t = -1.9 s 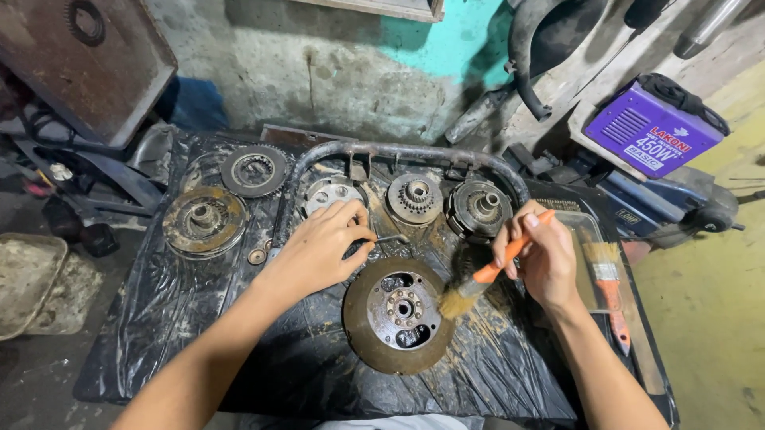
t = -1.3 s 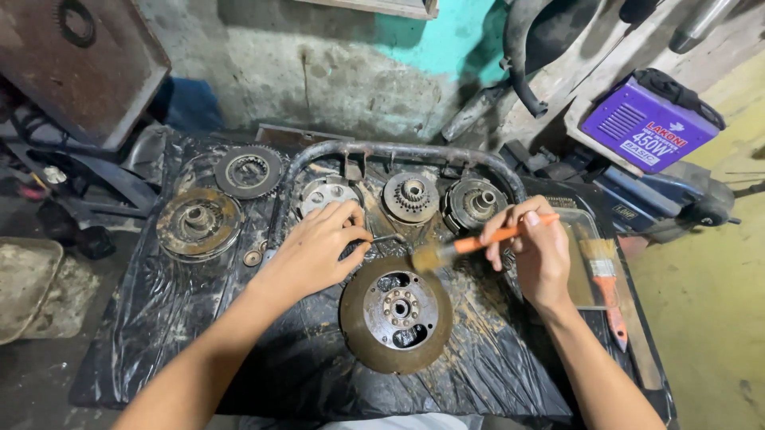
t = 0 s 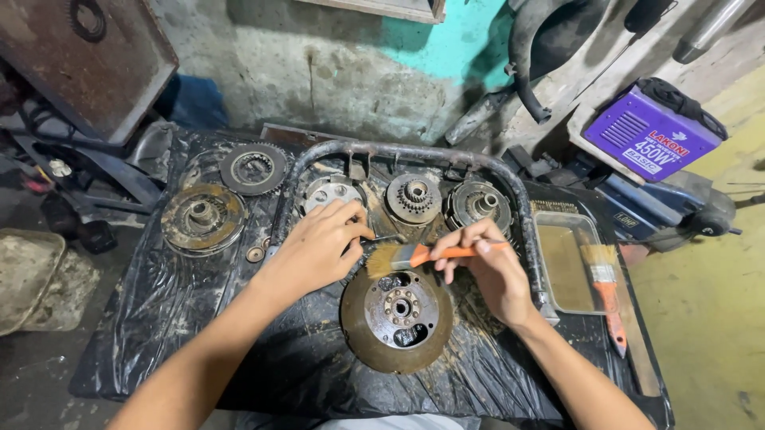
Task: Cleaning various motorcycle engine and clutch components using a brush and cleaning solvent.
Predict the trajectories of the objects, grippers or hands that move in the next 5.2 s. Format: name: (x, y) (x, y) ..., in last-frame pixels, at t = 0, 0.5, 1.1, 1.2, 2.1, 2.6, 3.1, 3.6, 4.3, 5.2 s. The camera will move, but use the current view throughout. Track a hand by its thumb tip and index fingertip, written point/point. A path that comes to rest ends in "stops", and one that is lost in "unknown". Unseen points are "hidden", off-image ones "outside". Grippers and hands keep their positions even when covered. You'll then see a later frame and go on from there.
orange-handled paintbrush: (433, 254) (434, 250) (485, 263) (490, 271) (488, 270) (476, 278) (461, 291) (468, 284) (458, 298) (465, 282)
right hand: (483, 245)/(467, 249) (482, 242)/(466, 246) (536, 222)/(520, 233) (530, 218)/(518, 233) (523, 208)/(513, 222) (497, 216)/(491, 228) (470, 246)/(470, 238) (482, 250)/(480, 238) (464, 256)/(461, 251) (478, 238)/(475, 232)

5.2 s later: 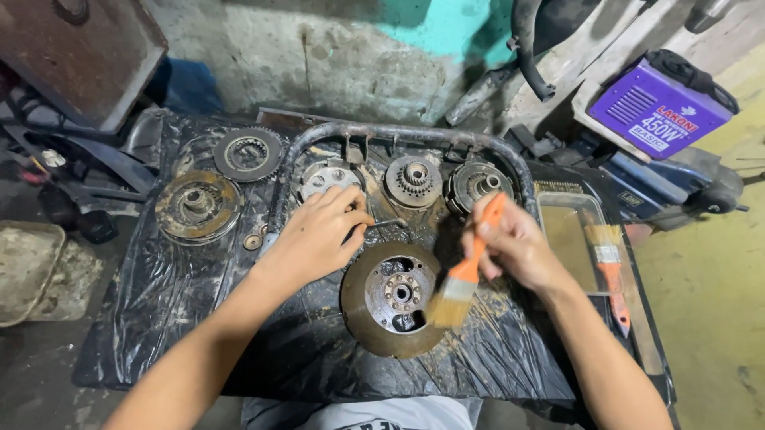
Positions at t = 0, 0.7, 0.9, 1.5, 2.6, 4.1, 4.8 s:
orange-handled paintbrush: (467, 268) (463, 264) (475, 241) (477, 222) (485, 239) (486, 239) (458, 303)
right hand: (481, 222)/(478, 217) (473, 215)/(478, 212) (498, 198)/(504, 196) (509, 197)/(514, 192) (520, 226)/(517, 232) (521, 216)/(517, 219) (456, 254)/(445, 256)

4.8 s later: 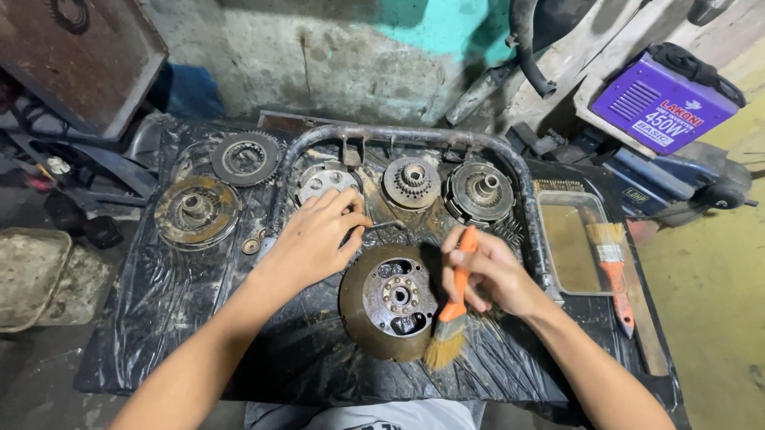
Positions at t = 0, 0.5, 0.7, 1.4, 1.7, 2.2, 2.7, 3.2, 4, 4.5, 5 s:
orange-handled paintbrush: (455, 305) (482, 243) (461, 234) (455, 236) (444, 240) (435, 245) (433, 244) (419, 255) (410, 262) (396, 304) (484, 256)
left hand: (358, 231)/(358, 233) (358, 232)/(358, 234) (358, 232)/(358, 234) (359, 225)/(367, 218) (358, 220)/(367, 214) (359, 222)/(368, 214) (359, 220)/(369, 211) (364, 216)/(375, 180) (369, 218)/(375, 177) (371, 218)/(374, 184) (371, 219)/(374, 186)
right hand: (453, 256)/(442, 258) (520, 209)/(513, 213) (501, 221)/(490, 220) (496, 225)/(482, 224) (486, 238)/(472, 234) (471, 255)/(458, 251) (468, 255)/(458, 250) (452, 278)/(443, 274) (435, 289)/(432, 297) (440, 322)/(436, 325) (521, 220)/(517, 217)

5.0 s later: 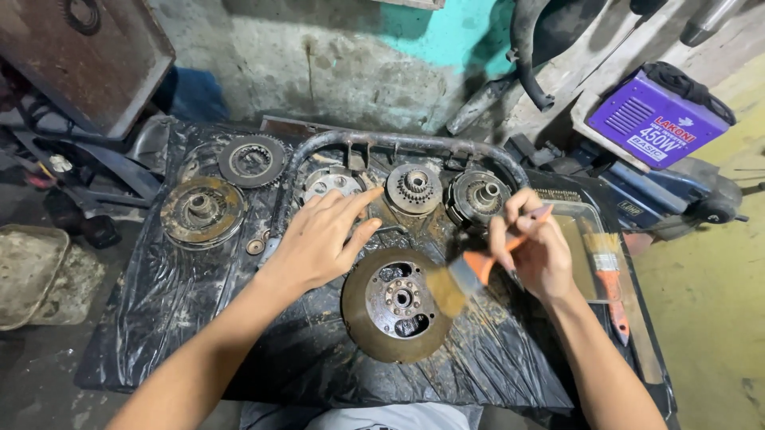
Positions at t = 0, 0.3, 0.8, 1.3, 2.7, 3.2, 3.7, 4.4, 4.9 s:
orange-handled paintbrush: (485, 260) (465, 239) (471, 239) (471, 231) (453, 235) (484, 249) (461, 305) (458, 297) (479, 276)
right hand: (522, 226)/(518, 224) (492, 221)/(490, 211) (510, 214)/(499, 216) (508, 208)/(499, 213) (492, 221)/(480, 226) (518, 221)/(512, 224) (467, 259)/(461, 261) (470, 244)/(464, 248) (490, 244)/(490, 245)

